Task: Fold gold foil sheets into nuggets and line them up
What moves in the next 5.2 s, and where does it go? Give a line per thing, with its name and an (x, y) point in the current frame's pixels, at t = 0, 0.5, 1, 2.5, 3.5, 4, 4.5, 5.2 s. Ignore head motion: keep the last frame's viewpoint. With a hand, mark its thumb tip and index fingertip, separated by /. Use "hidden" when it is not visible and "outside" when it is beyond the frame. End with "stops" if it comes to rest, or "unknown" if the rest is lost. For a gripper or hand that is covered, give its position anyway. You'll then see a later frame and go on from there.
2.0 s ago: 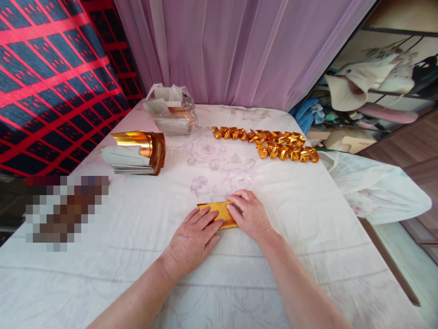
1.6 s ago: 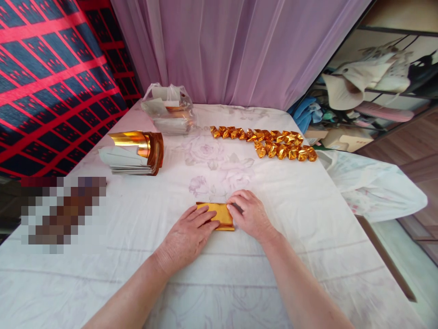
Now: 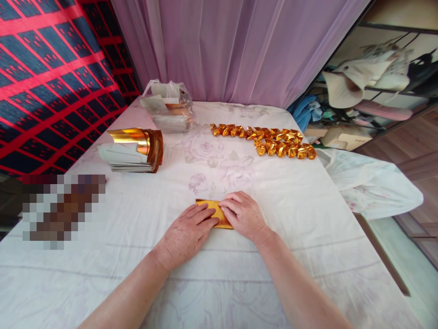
left hand: (209, 228)/(219, 221) (208, 228)/(219, 222) (208, 228)/(219, 221) (208, 228)/(220, 220) (196, 208)/(195, 200) (197, 209)/(195, 210) (198, 210)/(198, 209) (197, 209)/(195, 212)
right hand: (224, 205)/(219, 208) (223, 207)/(223, 206) (223, 206)/(224, 207) (226, 209)/(225, 209) (226, 210)/(225, 201) (227, 210)/(224, 204) (226, 209)/(230, 209) (227, 209)/(232, 211)

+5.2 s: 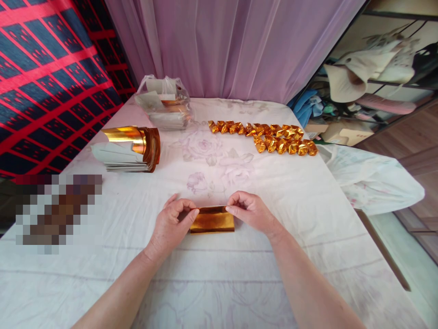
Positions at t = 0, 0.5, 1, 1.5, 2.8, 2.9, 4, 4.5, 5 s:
left hand: (196, 209)/(194, 212) (195, 209)/(194, 213) (194, 208)/(194, 212) (194, 208)/(195, 212) (194, 207)/(196, 206) (194, 207)/(196, 205) (201, 214)/(199, 208) (204, 222)/(199, 208) (206, 224)/(199, 207)
right hand: (226, 209)/(231, 210) (226, 206)/(231, 209) (226, 207)/(227, 208) (227, 205)/(226, 209) (227, 206)/(226, 210) (228, 207)/(226, 210) (221, 217)/(219, 210) (222, 225)/(219, 210) (217, 225)/(219, 210)

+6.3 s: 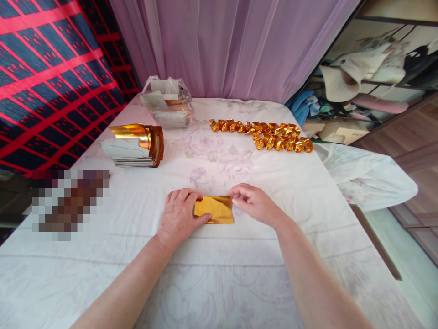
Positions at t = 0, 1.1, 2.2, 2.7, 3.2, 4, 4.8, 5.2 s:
left hand: (208, 214)/(202, 201) (201, 211)/(201, 200) (211, 216)/(202, 201) (204, 220)/(202, 200) (197, 220)/(202, 201) (199, 219)/(203, 201) (197, 216)/(202, 197) (198, 216)/(202, 198)
right hand: (236, 200)/(227, 198) (214, 218)/(215, 217) (224, 220)/(217, 219) (223, 220)/(217, 222) (224, 221)/(218, 223) (207, 216)/(215, 218) (236, 216)/(232, 213) (209, 223)/(211, 199)

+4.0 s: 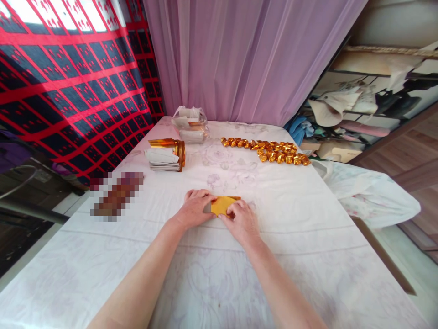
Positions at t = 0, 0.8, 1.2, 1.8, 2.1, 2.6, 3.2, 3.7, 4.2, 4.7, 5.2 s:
left hand: (215, 215)/(217, 201) (213, 213)/(216, 198) (214, 212)/(217, 198) (212, 213)/(215, 200) (222, 226)/(229, 219) (223, 229)/(225, 219) (212, 228)/(215, 220) (214, 228)/(216, 217) (213, 222)/(218, 216) stops
right hand: (221, 213)/(228, 215) (245, 215)/(243, 212) (224, 217)/(225, 198) (228, 226)/(226, 206) (227, 228)/(226, 208) (227, 231)/(225, 209) (231, 232)/(226, 211) (225, 233)/(222, 211) (230, 237)/(226, 215) (246, 236)/(243, 213) (225, 232)/(218, 212)

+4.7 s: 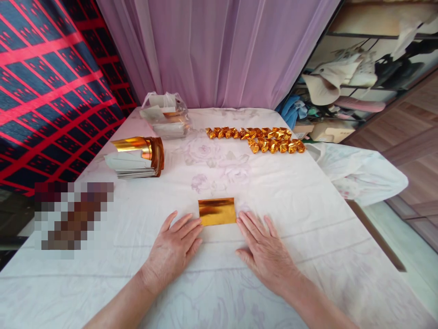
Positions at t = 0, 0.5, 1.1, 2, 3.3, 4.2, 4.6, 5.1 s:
left hand: (200, 238)/(206, 227) (199, 237)/(206, 228) (199, 238)/(206, 229) (211, 247)/(211, 226) (206, 242)/(210, 226) (206, 221)/(207, 225) stops
right hand: (240, 245)/(236, 219) (216, 244)/(207, 221) (231, 242)/(222, 222) (230, 243)/(222, 221) (245, 230)/(240, 226) (233, 223)/(228, 220) (233, 220)/(227, 219) (235, 216)/(233, 219)

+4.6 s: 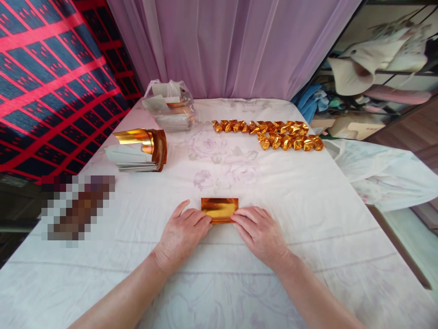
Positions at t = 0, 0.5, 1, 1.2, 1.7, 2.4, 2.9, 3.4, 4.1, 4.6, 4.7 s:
left hand: (208, 221)/(210, 222) (206, 218)/(205, 220) (205, 213)/(200, 217) (205, 213)/(207, 207) (228, 243)/(227, 223) (232, 252)/(227, 222) stops
right hand: (236, 222)/(229, 219) (238, 217)/(236, 220) (237, 213)/(240, 219) (237, 213)/(240, 219) (236, 213)/(240, 218) (236, 213)/(240, 216) (237, 212)/(240, 213) (237, 210)/(240, 210) (237, 213)/(233, 214) (234, 224)/(225, 215) (233, 225)/(224, 215)

